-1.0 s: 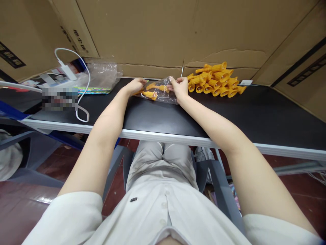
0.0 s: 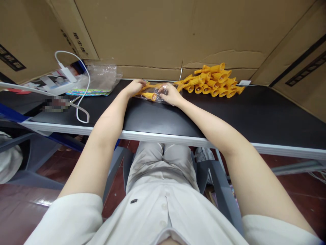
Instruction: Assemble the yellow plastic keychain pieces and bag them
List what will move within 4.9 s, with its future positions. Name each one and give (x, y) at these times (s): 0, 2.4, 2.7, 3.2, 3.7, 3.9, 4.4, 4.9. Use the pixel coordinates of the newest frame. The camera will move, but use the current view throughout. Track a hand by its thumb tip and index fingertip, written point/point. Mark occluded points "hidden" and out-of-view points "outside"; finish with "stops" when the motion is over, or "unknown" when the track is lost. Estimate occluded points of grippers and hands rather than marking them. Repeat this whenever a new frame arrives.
yellow plastic horn piece: (149, 96) (147, 97) (142, 94) (141, 94) (142, 94) (142, 95) (142, 97) (142, 97)
yellow plastic horn piece: (154, 86) (154, 86) (147, 85) (146, 84) (145, 84) (146, 84) (149, 86) (147, 87)
yellow plastic horn piece: hidden (184, 86) (181, 86) (190, 70) (169, 90) (166, 92) (168, 92) (166, 89)
left hand: (144, 88)/(148, 87) (141, 96)/(147, 91) (136, 95)/(140, 89) (135, 94)/(138, 88) (135, 92)/(137, 87) (140, 85)/(140, 78) (142, 84)/(145, 85) unknown
right hand: (157, 97)/(156, 93) (162, 94)/(159, 94) (178, 85)/(177, 83) (180, 80)/(181, 80) (172, 93)/(171, 87) (170, 95)/(166, 91) (174, 96)/(173, 96) (169, 93)/(171, 89)

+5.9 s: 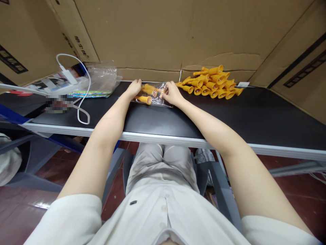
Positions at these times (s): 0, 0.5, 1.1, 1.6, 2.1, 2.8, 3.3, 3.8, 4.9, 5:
yellow plastic horn piece: (186, 88) (186, 88) (181, 87) (181, 80) (180, 84) (163, 92) (159, 92) hidden hidden hidden
left hand: (140, 80)/(141, 84) (139, 81)/(141, 83) (139, 84)/(141, 83) (138, 92)/(136, 88) (135, 93)/(136, 87) (139, 94)/(138, 87) (141, 93)/(137, 86) (145, 92)/(137, 85) (143, 80)/(149, 83) (142, 80)/(148, 83)
right hand: (163, 95)/(161, 92) (162, 98)/(157, 96) (182, 92)/(182, 88) (177, 80)/(181, 77) (172, 87)/(175, 84) (161, 98)/(161, 95) (157, 98)/(158, 94) unknown

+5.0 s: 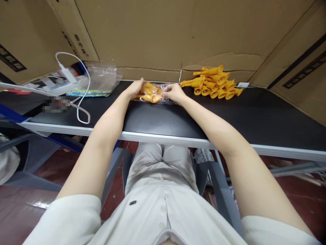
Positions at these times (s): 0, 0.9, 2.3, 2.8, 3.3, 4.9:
yellow plastic horn piece: (194, 83) (189, 83) (181, 79) (180, 91) (173, 92) (160, 96)
right hand: (163, 96)/(162, 94) (190, 86)/(189, 83) (173, 81)/(176, 77) (177, 98)/(178, 93) (170, 98)/(173, 94) (165, 94)/(165, 91)

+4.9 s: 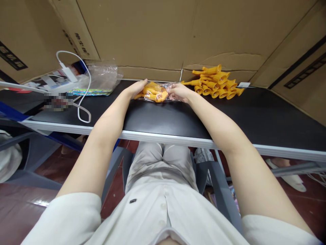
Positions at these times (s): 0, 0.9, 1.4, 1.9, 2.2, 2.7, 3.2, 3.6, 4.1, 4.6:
clear plastic bag with colorful header: (155, 92) (153, 90) (155, 93) (161, 99) (161, 101) (160, 101) (160, 102) (161, 102) (161, 102) (156, 104)
left hand: (148, 80)/(154, 86) (141, 87)/(142, 80) (143, 82)/(144, 83) (149, 88)/(150, 90) (151, 88)/(149, 91) (150, 88)/(149, 85) (150, 91)/(148, 87) (144, 93)/(147, 90) (148, 92)/(147, 89) (148, 91)/(149, 87)
right hand: (165, 93)/(166, 90) (160, 87)/(165, 87) (180, 85)/(181, 85) (175, 87)/(178, 84) (175, 89)/(176, 87) (176, 92)/(177, 88) (178, 93)/(175, 89) (177, 93)/(175, 92) (171, 90)/(176, 91) (166, 96)/(171, 93)

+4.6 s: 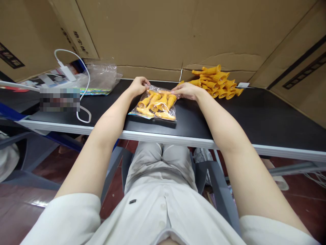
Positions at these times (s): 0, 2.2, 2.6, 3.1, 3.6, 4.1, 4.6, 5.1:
clear plastic bag with colorful header: (156, 104) (259, 93) (257, 92) stops
left hand: (148, 90)/(149, 86) (151, 85)/(152, 74) (150, 86)/(152, 76) (131, 88)/(124, 79) (124, 92)/(115, 88) (124, 86)/(121, 82) (97, 75)/(81, 71) (86, 74)/(70, 74)
right hand: (165, 96)/(171, 92) (248, 93)/(256, 92) (240, 93)/(248, 92) (237, 94)/(248, 91) (235, 94)/(247, 91) (235, 93)/(247, 91) (238, 92)/(248, 91) (239, 93)/(246, 91)

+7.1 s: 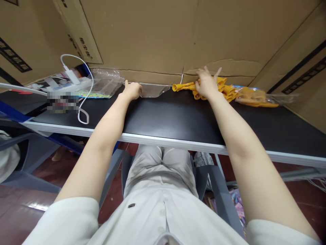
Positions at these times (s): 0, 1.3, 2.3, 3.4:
clear plastic bag with colorful header: (148, 90) (146, 89) (146, 91) (140, 90)
yellow plastic horn piece: hidden (185, 89) (174, 96) (172, 95)
left hand: (136, 93)/(141, 94) (144, 96)/(141, 92) (141, 95)/(143, 89) (158, 94)/(160, 94)
right hand: (197, 82)/(191, 72) (183, 91)/(185, 87) (175, 101)/(177, 94) (174, 99)/(175, 93)

